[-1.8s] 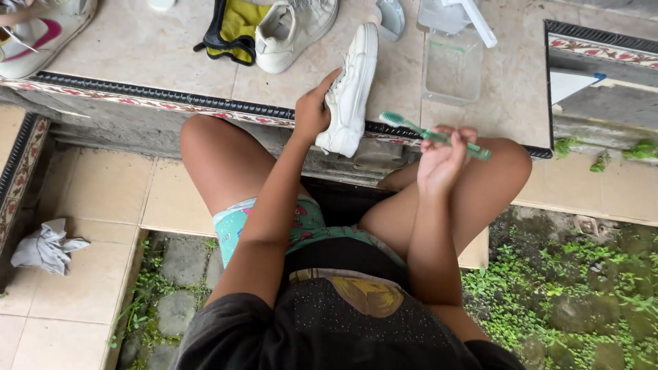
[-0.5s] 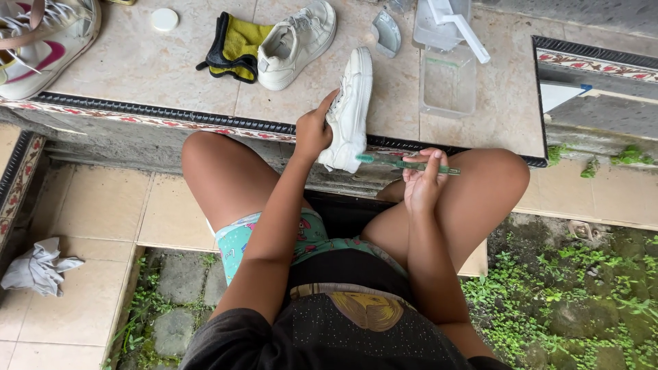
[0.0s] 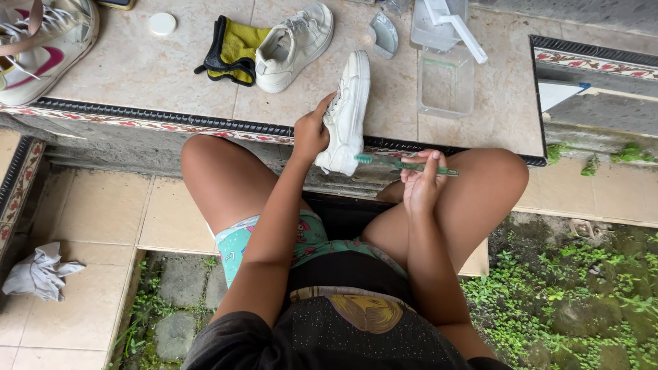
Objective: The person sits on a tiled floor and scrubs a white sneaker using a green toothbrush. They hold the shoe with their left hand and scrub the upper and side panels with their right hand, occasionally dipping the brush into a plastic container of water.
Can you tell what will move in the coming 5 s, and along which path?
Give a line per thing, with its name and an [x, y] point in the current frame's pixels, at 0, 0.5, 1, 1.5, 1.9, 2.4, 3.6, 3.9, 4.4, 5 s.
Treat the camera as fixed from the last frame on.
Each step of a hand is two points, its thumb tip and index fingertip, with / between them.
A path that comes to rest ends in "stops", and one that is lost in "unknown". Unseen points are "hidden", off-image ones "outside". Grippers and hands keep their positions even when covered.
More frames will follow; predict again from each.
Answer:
right hand: [438, 154]/[422, 154] [435, 153]/[421, 153] [430, 153]/[417, 151] [433, 153]/[422, 150] [428, 154]/[414, 153] [429, 154]/[416, 152] [422, 156]/[428, 157] [425, 153]/[421, 153] [432, 151]/[426, 151] [434, 151]/[430, 152]

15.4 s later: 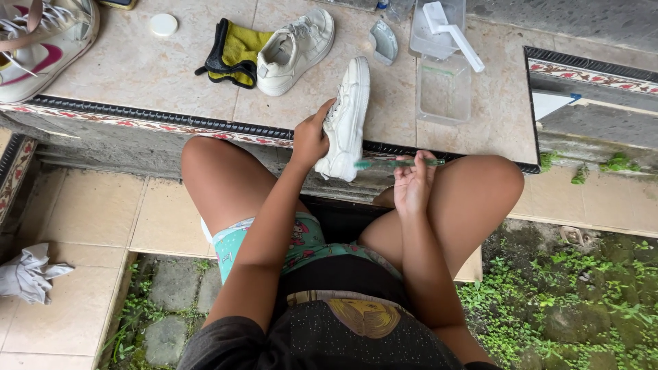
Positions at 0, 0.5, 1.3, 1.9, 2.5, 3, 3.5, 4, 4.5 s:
green toothbrush: [401, 162] [396, 153] [398, 138] [404, 135] [407, 136] [404, 134] [407, 132] [418, 146] [412, 155]
left hand: [321, 131]/[333, 99] [329, 122]/[337, 95] [328, 121]/[337, 131] stops
right hand: [423, 153]/[423, 153] [417, 149]/[419, 145] [415, 129]/[418, 129] [428, 130]/[428, 128] [432, 129]/[431, 133] [428, 128]/[419, 132] [430, 129]/[419, 134] [452, 136]/[434, 148] [429, 148]/[415, 154]

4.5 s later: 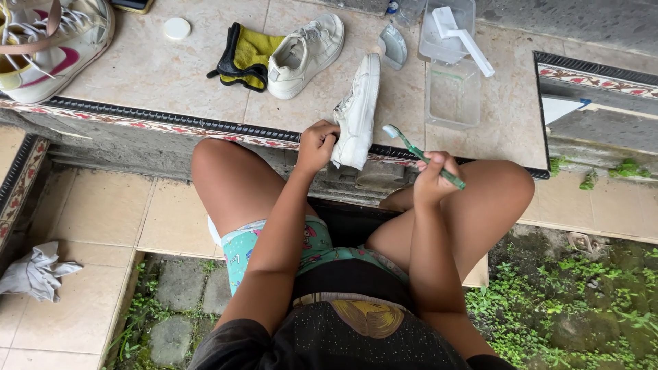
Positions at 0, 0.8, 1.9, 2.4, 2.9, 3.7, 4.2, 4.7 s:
green toothbrush: [424, 157] [422, 168] [405, 139] stops
right hand: [442, 150]/[426, 157] [458, 168]/[428, 171] [423, 135]/[419, 138] stops

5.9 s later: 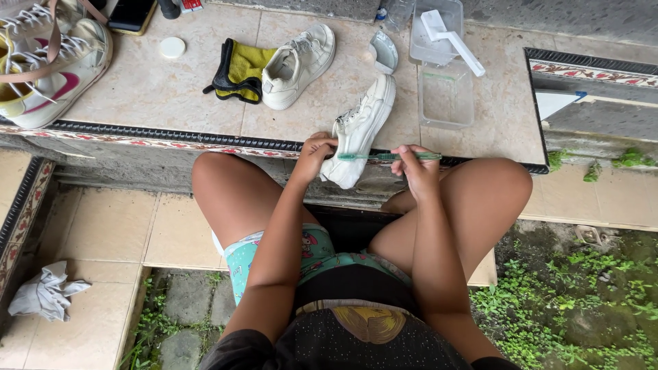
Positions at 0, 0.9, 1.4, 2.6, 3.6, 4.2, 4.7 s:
white sneaker: [361, 131] [356, 122] [355, 123] [352, 122] [353, 122] [351, 126] [346, 126]
green toothbrush: [390, 156] [385, 157] [376, 162] [398, 158] [408, 144] [400, 144] [399, 138]
left hand: [331, 152]/[342, 145] [327, 145]/[340, 134] [320, 144]/[340, 134] [311, 137]/[337, 136] [309, 132]/[339, 139] [326, 137]/[327, 141] [325, 134]/[329, 136]
right hand: [402, 147]/[395, 149] [399, 148]/[388, 151] [387, 152]/[377, 156] [415, 146]/[400, 152] [427, 137]/[413, 141] [422, 135]/[407, 139] [420, 135]/[413, 134]

